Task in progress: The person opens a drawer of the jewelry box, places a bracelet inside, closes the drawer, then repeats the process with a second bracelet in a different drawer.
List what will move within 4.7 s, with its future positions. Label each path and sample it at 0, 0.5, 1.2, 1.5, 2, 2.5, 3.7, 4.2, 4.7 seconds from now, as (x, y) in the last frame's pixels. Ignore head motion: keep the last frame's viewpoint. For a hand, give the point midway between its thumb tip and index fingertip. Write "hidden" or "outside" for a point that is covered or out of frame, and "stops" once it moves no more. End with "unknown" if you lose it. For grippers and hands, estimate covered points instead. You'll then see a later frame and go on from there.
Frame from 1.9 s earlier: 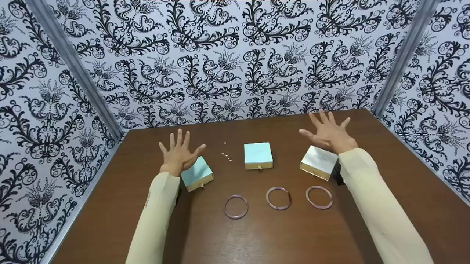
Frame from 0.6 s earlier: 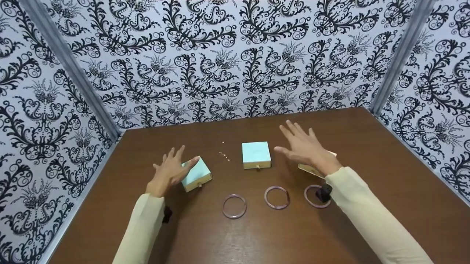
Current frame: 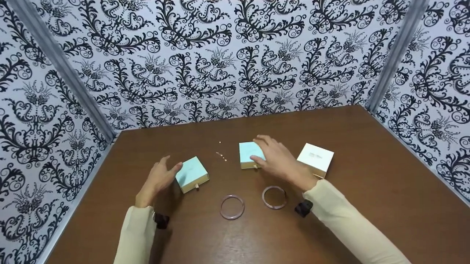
left hand: (176, 162) (175, 169) (176, 170) (178, 171) (181, 172) stops
right hand: (253, 150) (231, 163) (212, 178) (206, 181) (201, 182) (199, 187) (196, 190) (197, 191) (201, 195)

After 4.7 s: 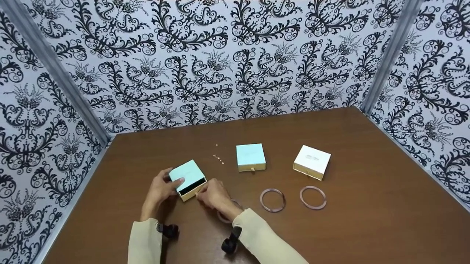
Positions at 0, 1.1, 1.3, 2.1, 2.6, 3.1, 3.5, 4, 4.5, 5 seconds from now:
right hand: (198, 199) (204, 206) (206, 207) (206, 210) (209, 203) (223, 200) (230, 203) (233, 205) (234, 204) (232, 199)

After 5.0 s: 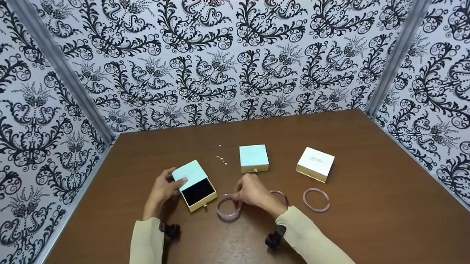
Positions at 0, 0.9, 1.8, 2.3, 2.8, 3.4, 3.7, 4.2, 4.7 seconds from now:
purple bangle bracelet: (229, 206) (213, 195) (199, 192) stops
right hand: (235, 200) (221, 189) (210, 188) (206, 188) (209, 186) (208, 186) (205, 184) (208, 183) (207, 196)

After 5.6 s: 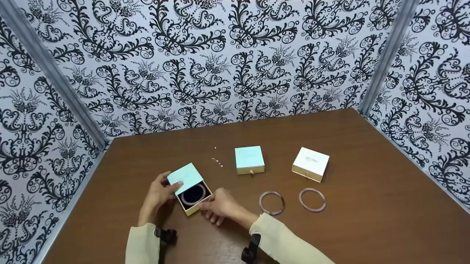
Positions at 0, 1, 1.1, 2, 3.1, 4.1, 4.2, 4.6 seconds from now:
gold drawer of mint jewelry box: (195, 199) (195, 198) (195, 198) (193, 196) (190, 193) stops
right hand: (201, 212) (203, 212) (203, 213) (199, 206) (195, 200) stops

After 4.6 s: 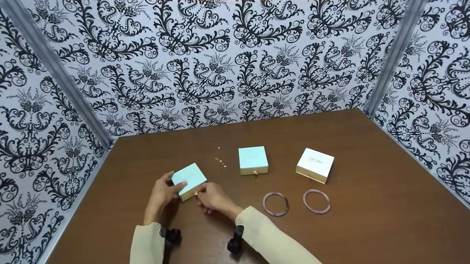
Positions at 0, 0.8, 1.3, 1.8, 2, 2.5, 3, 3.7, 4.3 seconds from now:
left hand: (181, 179) (195, 173) (222, 165) (236, 163) (240, 161) (246, 158) stops
right hand: (198, 198) (226, 188) (244, 181) (255, 178) (256, 178) (256, 177) (255, 177) (256, 180) (257, 185)

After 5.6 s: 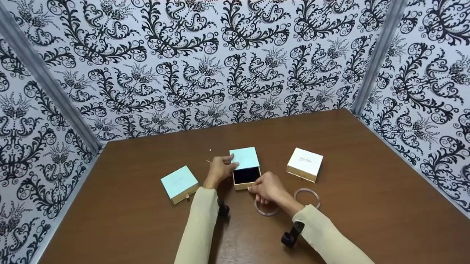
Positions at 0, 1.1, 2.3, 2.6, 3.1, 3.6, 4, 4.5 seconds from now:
purple bangle bracelet with dark patch: (267, 204) (267, 204) (267, 204) (267, 205) (266, 207) (264, 203) (260, 192) (251, 182)
right hand: (251, 193) (254, 195) (269, 197) (270, 199) (270, 201) (272, 197) (269, 189) (263, 180)

